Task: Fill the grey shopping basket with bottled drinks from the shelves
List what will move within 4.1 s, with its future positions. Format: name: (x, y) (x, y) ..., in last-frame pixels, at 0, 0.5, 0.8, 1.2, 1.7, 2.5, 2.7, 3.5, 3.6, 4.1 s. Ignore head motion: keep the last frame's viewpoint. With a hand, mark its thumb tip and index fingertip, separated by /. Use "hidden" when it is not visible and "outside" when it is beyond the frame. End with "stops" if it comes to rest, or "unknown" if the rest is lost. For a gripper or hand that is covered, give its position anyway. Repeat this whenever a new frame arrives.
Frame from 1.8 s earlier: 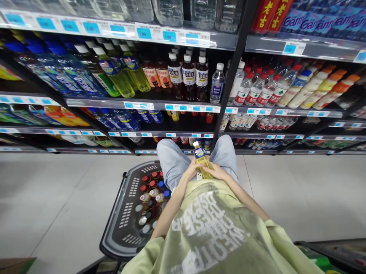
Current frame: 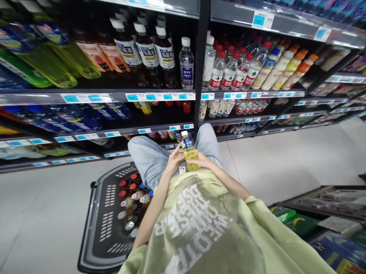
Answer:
yellow drink bottle with blue label: (190, 153) (190, 154) (190, 154) (191, 154) (191, 154) (194, 153) (190, 155) (180, 166) (177, 167) (113, 212)
left hand: (185, 155)/(181, 141) (186, 159)/(188, 148) (187, 158)/(187, 146) (187, 158)/(187, 147) (187, 157)/(187, 146) (185, 155)/(186, 150) (181, 152)/(182, 144) (166, 159)/(163, 165) (162, 160)/(157, 167) (103, 205)/(93, 216)
right hand: (185, 163)/(186, 154) (187, 167)/(185, 160) (186, 166)/(185, 157) (186, 165)/(186, 158) (186, 165)/(185, 156) (189, 158)/(187, 152) (189, 163)/(186, 151) (187, 176)/(185, 163) (187, 174)/(185, 162) (188, 167)/(188, 163)

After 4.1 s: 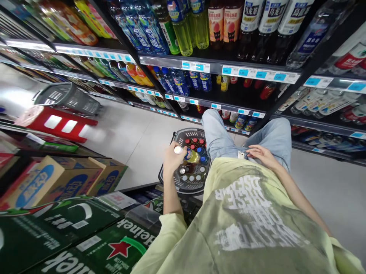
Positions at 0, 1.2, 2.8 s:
yellow drink bottle with blue label: (189, 155) (194, 169) (197, 171)
left hand: (186, 147)/(180, 151) (197, 173)/(196, 169) (199, 173)/(198, 171)

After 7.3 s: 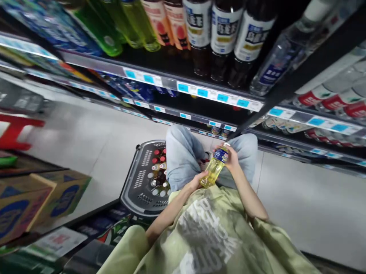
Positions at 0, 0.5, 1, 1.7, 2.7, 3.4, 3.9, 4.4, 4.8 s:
yellow drink bottle with blue label: (216, 166) (217, 163) (220, 162) (221, 164) (218, 165) (215, 164) (198, 171) (190, 191) (146, 199)
left hand: (210, 170)/(217, 175) (211, 169)/(220, 176) (215, 173)/(219, 173) (216, 176)/(222, 172) (215, 176)/(220, 168) (219, 175)/(217, 166) (199, 166)/(198, 164) (187, 198)/(179, 200) (128, 200)/(125, 210)
right hand: (225, 145)/(223, 145) (224, 143)/(221, 143) (224, 140)/(222, 142) (224, 141)/(222, 145) (222, 143)/(217, 143) (213, 145)/(213, 145) (199, 165)/(191, 161) (198, 171)/(194, 168) (209, 163)/(210, 161)

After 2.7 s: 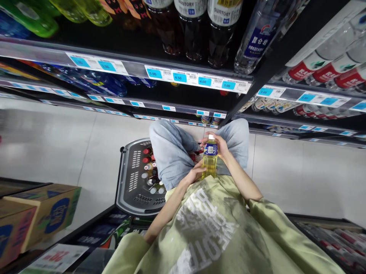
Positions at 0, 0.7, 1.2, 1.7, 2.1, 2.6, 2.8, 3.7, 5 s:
yellow drink bottle with blue label: (210, 157) (207, 156) (188, 167) (183, 190) (136, 206) (152, 186) (160, 187) (168, 181) hidden
left hand: (207, 169)/(212, 160) (212, 167)/(210, 158) (188, 163)/(188, 160) (181, 198)/(172, 201) (114, 212)/(114, 222) (151, 182)/(149, 186) (158, 181)/(158, 183) (170, 176)/(166, 174) (153, 171)/(156, 169)
right hand: (211, 133)/(206, 135) (202, 137)/(202, 137) (188, 162)/(180, 158) (189, 167)/(185, 164) (200, 157)/(201, 154) (200, 158)/(202, 155) (199, 158)/(202, 155) (197, 160)/(200, 157) unknown

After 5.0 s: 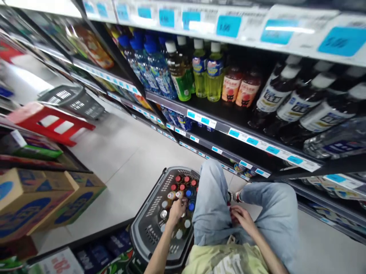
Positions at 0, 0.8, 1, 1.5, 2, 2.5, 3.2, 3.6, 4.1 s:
dark tea bottle with peach label: (231, 86) (231, 86) (231, 86) (239, 95) (234, 106) (235, 199) (183, 209) (190, 206) (196, 203)
left hand: (184, 203)/(186, 201) (229, 96)/(233, 83) (243, 93)/(255, 74) (253, 80)/(249, 71) (246, 96)/(243, 96) (250, 190)/(244, 193) (182, 209)/(177, 211) (189, 205)/(186, 207) (201, 201)/(198, 197)

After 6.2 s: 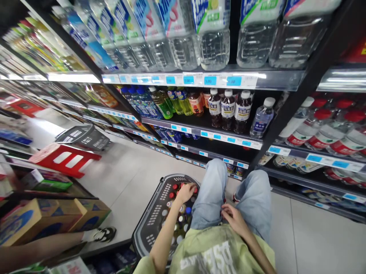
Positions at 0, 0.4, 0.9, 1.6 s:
dark tea bottle with peach label: (196, 103) (196, 103) (190, 116) (181, 135)
left hand: (194, 187)/(197, 187) (196, 145)/(200, 144) unknown

